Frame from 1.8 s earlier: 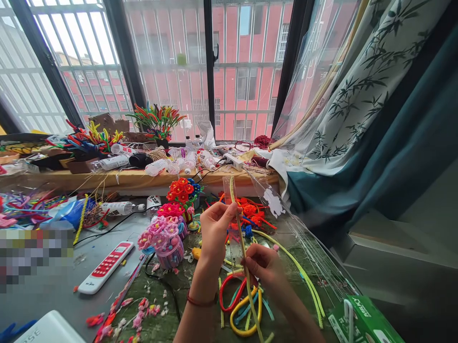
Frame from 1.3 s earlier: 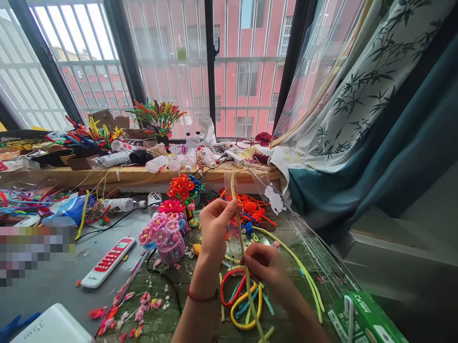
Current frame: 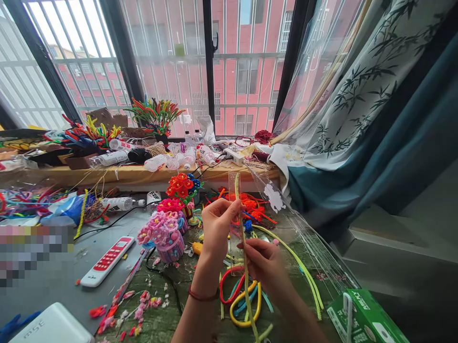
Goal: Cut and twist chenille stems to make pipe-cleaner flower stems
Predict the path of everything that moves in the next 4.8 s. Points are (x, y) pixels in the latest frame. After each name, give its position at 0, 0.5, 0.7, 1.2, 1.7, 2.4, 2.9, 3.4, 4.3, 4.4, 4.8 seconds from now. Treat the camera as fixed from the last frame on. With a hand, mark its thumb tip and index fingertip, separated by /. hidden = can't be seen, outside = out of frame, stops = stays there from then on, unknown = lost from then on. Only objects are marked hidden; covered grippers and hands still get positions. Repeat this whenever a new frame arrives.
red and yellow scissors: (243, 288) (243, 288) (243, 288) (243, 288) (243, 288) (257, 277) (238, 257) (237, 262) stops
clear plastic ruler: (235, 212) (237, 212) (237, 212) (237, 212) (240, 236) (230, 247) stops
light green pipe cleaner: (244, 248) (246, 246) (247, 245) (247, 244) (271, 234) (265, 228) (273, 224) (266, 226) (255, 233) stops
left hand: (242, 201)/(241, 214) (243, 202)/(242, 213) (244, 202)/(243, 213) (243, 201)/(242, 212) (238, 240)/(237, 255) (242, 288)/(244, 281) (238, 273)/(234, 277) (237, 284)/(233, 271) (241, 281)/(237, 279) (240, 280)/(236, 280) (239, 274)/(237, 287)
right hand: (244, 246)/(238, 248) (245, 245)/(241, 249) (246, 244)/(241, 247) (246, 242)/(243, 247) (269, 227)/(266, 230) (265, 228)/(261, 232) (273, 228)/(269, 233) (267, 230)/(262, 235) (254, 236)/(253, 247) stops

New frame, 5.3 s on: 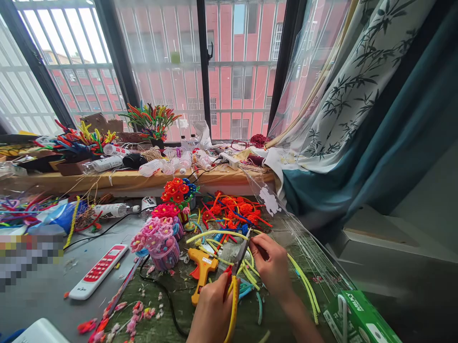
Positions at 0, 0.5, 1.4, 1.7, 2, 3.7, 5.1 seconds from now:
red and yellow scissors: (235, 272) (235, 273) (228, 271) (213, 268) (192, 276) (181, 275) (160, 271)
light green pipe cleaner: (250, 239) (250, 239) (263, 265) (244, 237) (238, 251) (235, 267) (227, 255)
left hand: (234, 280)/(236, 291) (234, 282)/(235, 294) (233, 280)/(229, 294) (220, 276)/(222, 270) (217, 271)/(212, 270) (213, 271)/(205, 274) (199, 259)/(187, 261)
right hand: (250, 241)/(248, 253) (251, 242)/(248, 253) (261, 234)/(256, 237) (266, 232)/(264, 233) (258, 238)/(255, 240) (218, 277)/(223, 276) (263, 251)/(249, 228)

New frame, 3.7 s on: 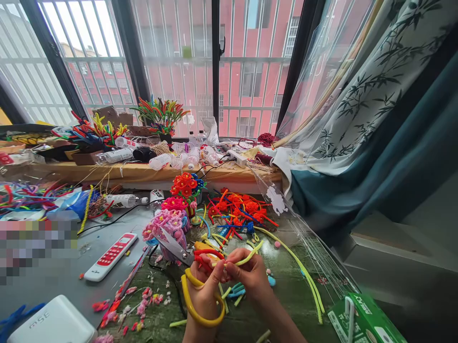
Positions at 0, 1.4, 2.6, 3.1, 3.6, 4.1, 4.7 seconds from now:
red and yellow scissors: (192, 264) (173, 258) (233, 255) (243, 259) stops
light green pipe cleaner: (243, 260) (236, 248) (270, 224) (261, 227) (260, 230) stops
left hand: (222, 263)/(213, 266) (208, 250)/(196, 251) (245, 267)/(237, 255) (251, 262)/(245, 272) (255, 262)/(248, 280) (253, 263)/(248, 281) (248, 264)/(246, 279)
right hand: (227, 268)/(231, 269) (272, 247)/(258, 224) (281, 230)/(276, 231) (266, 230)/(266, 232) (263, 233)/(262, 234) stops

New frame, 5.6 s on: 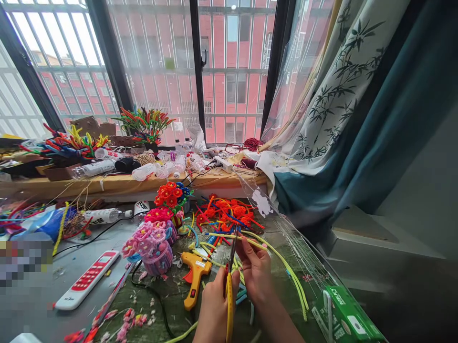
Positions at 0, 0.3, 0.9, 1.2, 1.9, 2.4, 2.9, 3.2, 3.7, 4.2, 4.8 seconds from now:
red and yellow scissors: (230, 272) (229, 272) (229, 273) (229, 273) (230, 274) (230, 274) (230, 274) (230, 274) (229, 274) (229, 275) (212, 269)
light green pipe cleaner: (240, 237) (240, 237) (238, 240) (239, 240) (239, 239) (239, 240) (238, 240) (239, 241) (239, 240) (238, 241) (258, 234)
left hand: (235, 272)/(233, 288) (234, 271)/(233, 289) (233, 271)/(233, 289) (232, 271)/(232, 285) (233, 275)/(234, 285) (234, 274)/(233, 283) (235, 274)/(233, 282) (235, 274)/(234, 286) (236, 275)/(233, 280) (237, 283)/(231, 270) (221, 262)/(227, 294)
right hand: (244, 241)/(243, 240) (243, 242)/(242, 241) (240, 243)/(241, 242) (241, 243)/(241, 242) (242, 243)/(241, 243) (241, 243)/(240, 243) (241, 243)/(240, 243) (242, 244)/(241, 243) (242, 243)/(241, 244) (240, 244)/(241, 245) (253, 234)/(250, 236)

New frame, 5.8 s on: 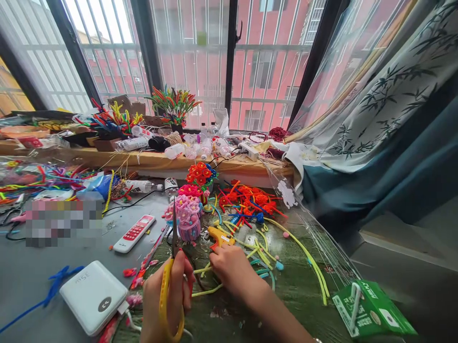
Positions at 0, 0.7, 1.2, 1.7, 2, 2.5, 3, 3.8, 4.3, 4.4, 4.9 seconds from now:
red and yellow scissors: (174, 257) (166, 263) (167, 265) (187, 253) (198, 247) (212, 215) (219, 222) (210, 224) (213, 225) (212, 224) (217, 224)
light green pipe cleaner: hidden hidden hidden hidden hidden (244, 217) (248, 229) (245, 225) (263, 232) stops
light green pipe cleaner piece: (213, 291) (213, 291) (213, 291) (223, 280) (235, 241) (240, 213) (240, 222) (236, 221) (243, 223) (243, 223) (246, 227)
left hand: (185, 254)/(192, 281) (177, 257)/(184, 285) (182, 257)/(189, 277) unknown
right hand: (217, 265)/(215, 268) (197, 266)/(199, 270) (270, 253)/(266, 253) (232, 276)/(233, 277) (249, 241)/(249, 246) (262, 224)/(261, 228) (249, 233)/(246, 237) (260, 228)/(257, 229) (258, 232)/(256, 230) (257, 233)/(255, 231) (254, 234)/(253, 231)

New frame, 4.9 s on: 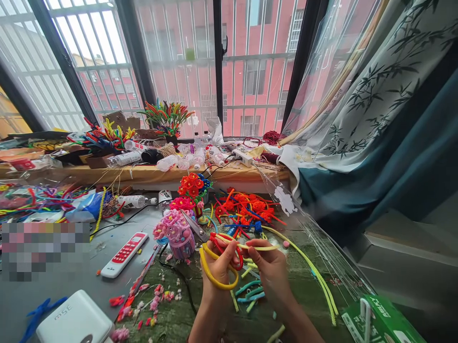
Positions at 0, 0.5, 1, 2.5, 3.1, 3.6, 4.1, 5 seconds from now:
red and yellow scissors: (208, 242) (211, 243) (210, 243) (245, 263) (248, 266) stops
light green pipe cleaner: (260, 249) (263, 246) (259, 245) (294, 232) (277, 235) (277, 235) (277, 235) (274, 239)
light green pipe cleaner piece: (238, 244) (240, 247) (240, 243) (282, 221) (262, 228) (261, 228) (261, 229) (251, 235)
left hand: (237, 242)/(229, 249) (241, 246)/(230, 253) (238, 244)/(228, 251) (254, 267)/(248, 279) (261, 269)/(250, 287) (260, 269)/(251, 288) stops
right hand: (249, 250)/(248, 246) (251, 248)/(250, 252) (252, 246)/(248, 247) (284, 229)/(281, 230) (267, 235)/(266, 236) (266, 235)/(265, 236) (267, 236)/(266, 237) (265, 240)/(264, 239)

